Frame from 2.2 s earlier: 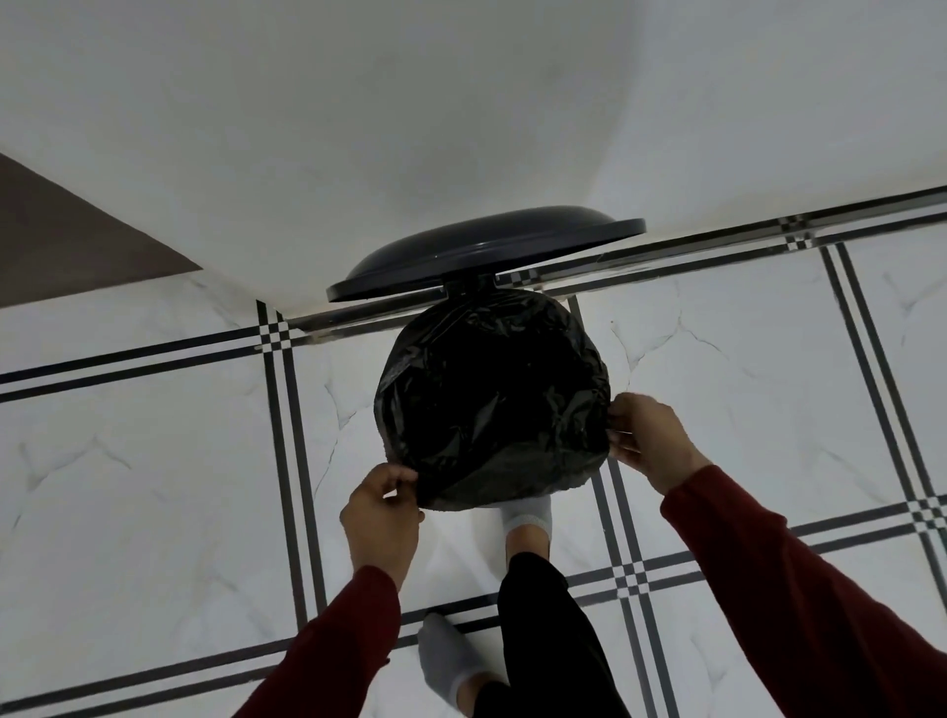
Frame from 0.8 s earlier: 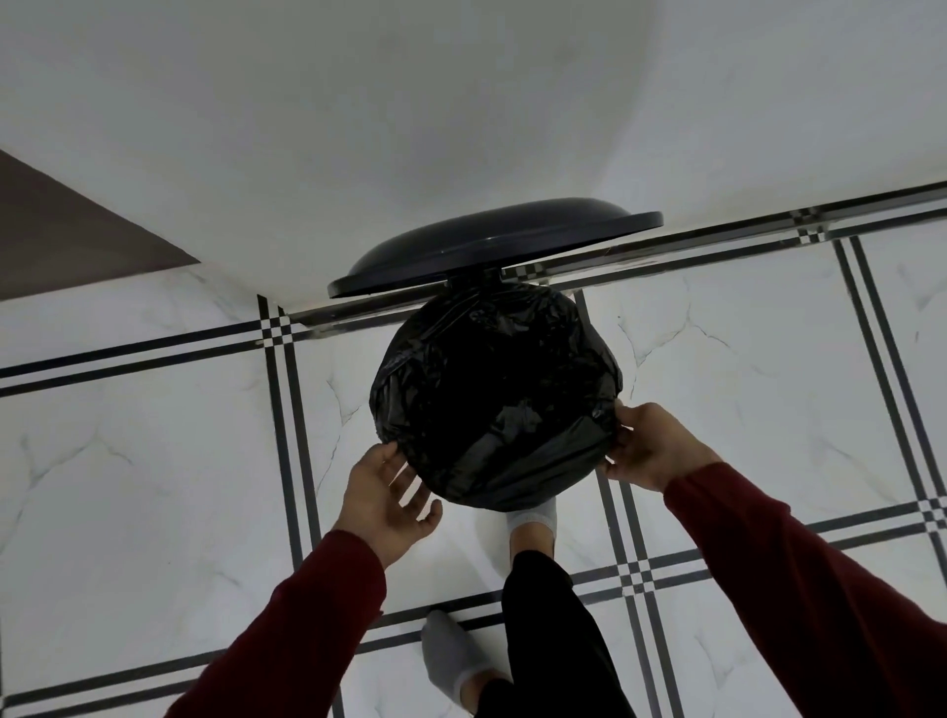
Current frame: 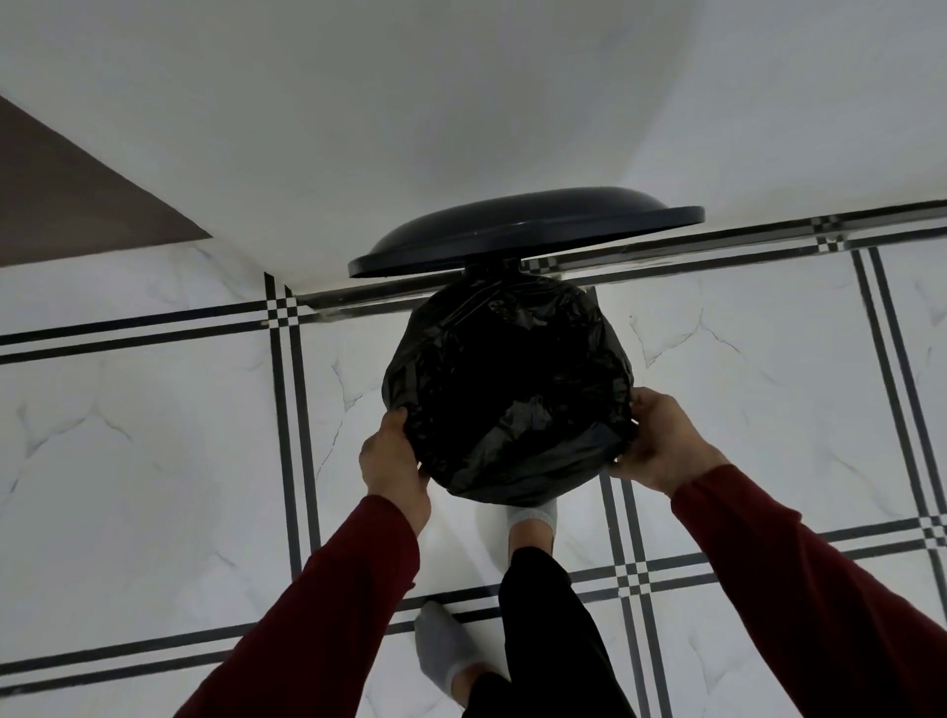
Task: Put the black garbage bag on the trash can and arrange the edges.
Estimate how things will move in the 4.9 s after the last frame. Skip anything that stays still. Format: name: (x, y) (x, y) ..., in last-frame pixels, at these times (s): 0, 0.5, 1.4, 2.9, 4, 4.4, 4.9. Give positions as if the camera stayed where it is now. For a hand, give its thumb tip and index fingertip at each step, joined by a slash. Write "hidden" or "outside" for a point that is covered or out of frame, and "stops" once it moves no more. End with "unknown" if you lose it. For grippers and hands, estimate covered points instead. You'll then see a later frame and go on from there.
left hand: (411, 417)/(423, 413) (408, 409)/(421, 413) (411, 417)/(422, 412) (416, 425)/(428, 426) (393, 343)/(400, 338) (414, 321)/(423, 339) (413, 317)/(417, 326)
right hand: (617, 404)/(606, 403) (638, 374)/(608, 389) (503, 416)/(511, 413) (620, 411)/(612, 406) (633, 388)/(630, 384) (626, 388)/(625, 392) (646, 371)/(633, 386)

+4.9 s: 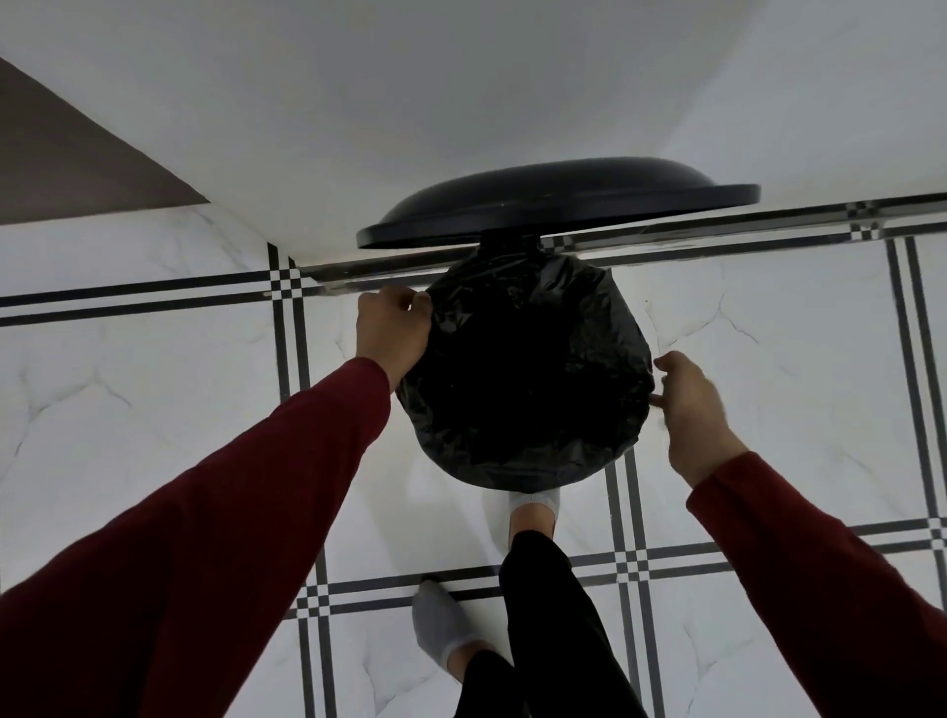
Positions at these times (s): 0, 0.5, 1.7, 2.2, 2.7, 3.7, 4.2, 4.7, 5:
left hand: (420, 296)/(424, 306) (464, 270)/(464, 271) (464, 264)/(448, 269) (463, 261)/(444, 277) (461, 262)/(443, 279) (459, 261)/(445, 273) (395, 309)/(411, 337) (393, 332)/(409, 347) (416, 425)/(430, 432)
right hand: (664, 362)/(648, 378) (552, 266)/(560, 281) (566, 236)/(577, 277) (568, 236)/(584, 267) (567, 236)/(579, 268) (596, 253)/(582, 283) (628, 318)/(620, 347) (642, 315)/(628, 331) (636, 416)/(631, 412)

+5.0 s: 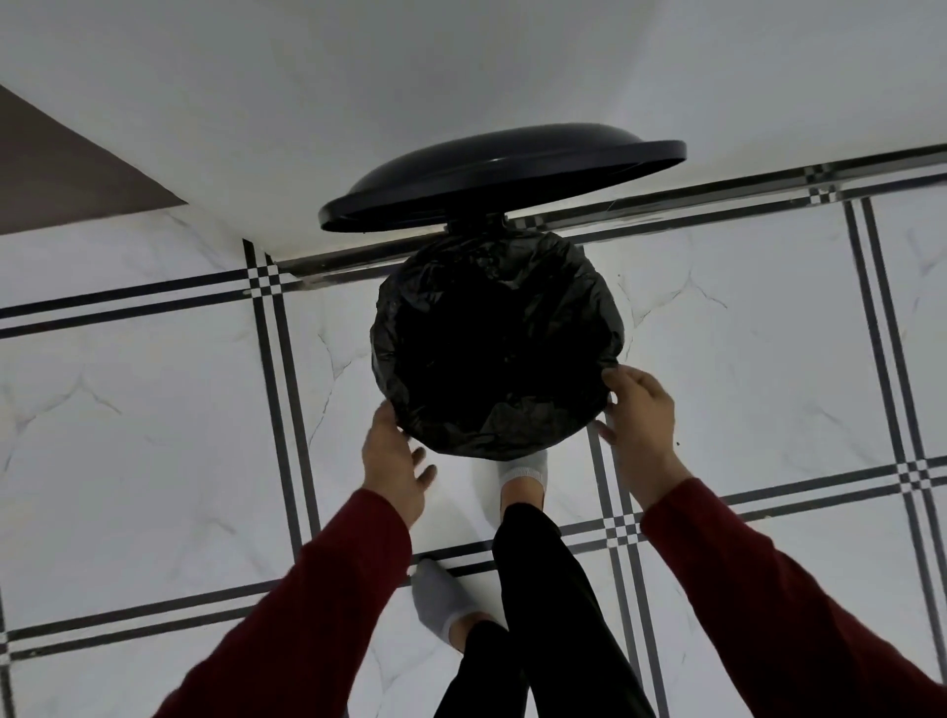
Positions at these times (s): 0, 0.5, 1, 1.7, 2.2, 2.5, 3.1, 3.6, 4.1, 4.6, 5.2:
left hand: (399, 402)/(413, 409) (407, 426)/(421, 423) (433, 443)/(441, 439) (410, 398)/(416, 394) (388, 381)/(392, 389) (400, 376)/(407, 378) (401, 383)/(405, 381) (393, 369)/(401, 378) (397, 382)/(404, 376) (392, 377)/(398, 371) (396, 366)/(403, 371)
right hand: (607, 378)/(603, 374) (604, 390)/(597, 365) (594, 403)/(588, 389) (593, 368)/(583, 363) (621, 341)/(595, 346) (608, 358)/(592, 350) (607, 362)/(602, 363) (605, 331)/(600, 340) (606, 343)/(606, 341) (610, 347)/(614, 346) (607, 322)/(590, 336)

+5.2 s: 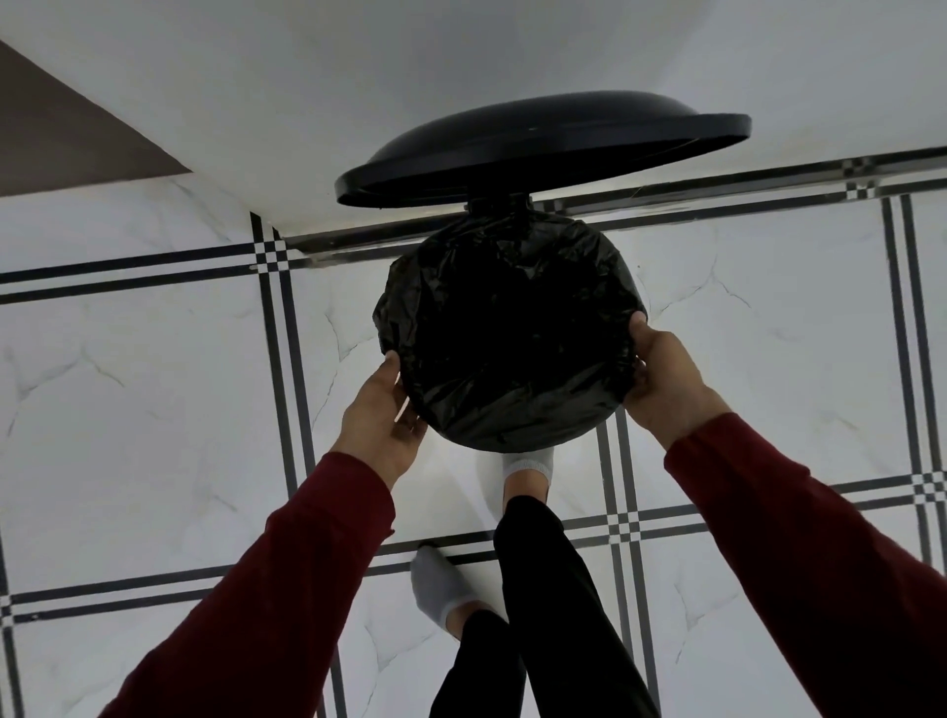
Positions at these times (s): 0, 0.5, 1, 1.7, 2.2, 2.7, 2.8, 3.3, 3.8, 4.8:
left hand: (406, 354)/(412, 359) (400, 366)/(419, 367) (411, 366)/(419, 360) (406, 360)/(418, 355) (391, 297)/(391, 310) (411, 278)/(419, 295) (409, 281)/(414, 295) (405, 286)/(416, 285) (406, 282)/(408, 291) (411, 254)/(416, 294)
right hand: (630, 318)/(610, 332) (629, 321)/(630, 329) (489, 393)/(505, 396) (475, 350)/(482, 333) (545, 288)/(533, 262) (576, 240)/(570, 237) (581, 240)/(569, 242) (587, 237)/(577, 239) (577, 233)/(576, 227) (592, 224)/(587, 252)

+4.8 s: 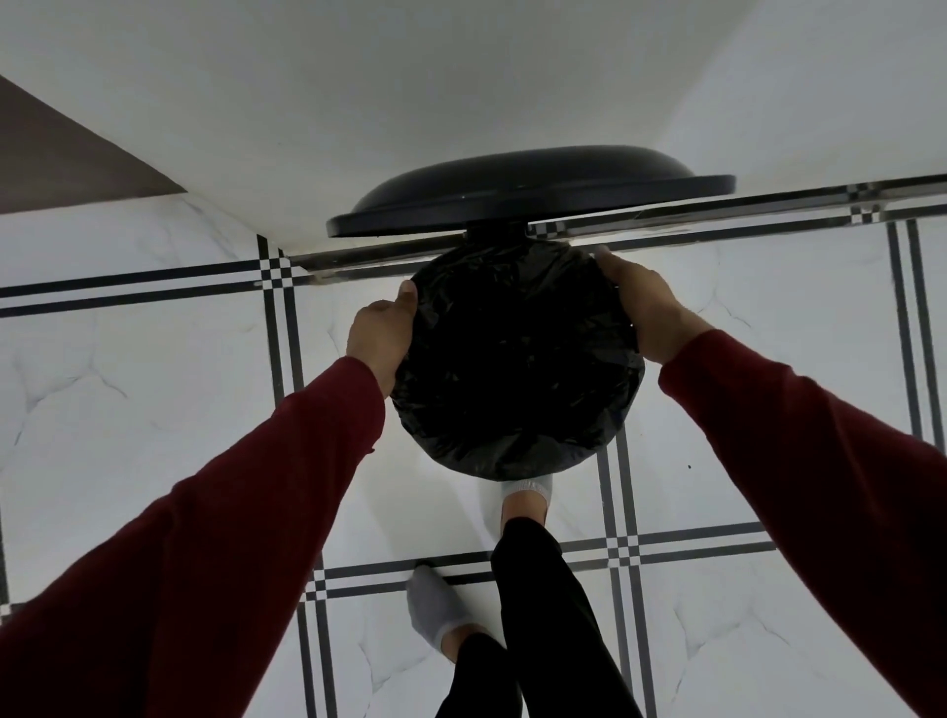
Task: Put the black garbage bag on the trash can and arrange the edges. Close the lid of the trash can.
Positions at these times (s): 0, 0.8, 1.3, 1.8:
dark round trash can lid: (530, 188) (530, 188) (527, 187) (512, 365)
left hand: (410, 280)/(415, 318) (360, 290)/(367, 280) (521, 224)/(497, 110) (493, 467)/(489, 342)
right hand: (589, 253)/(585, 278) (647, 235)/(630, 245) (580, 165)/(579, 131) (535, 415)/(550, 338)

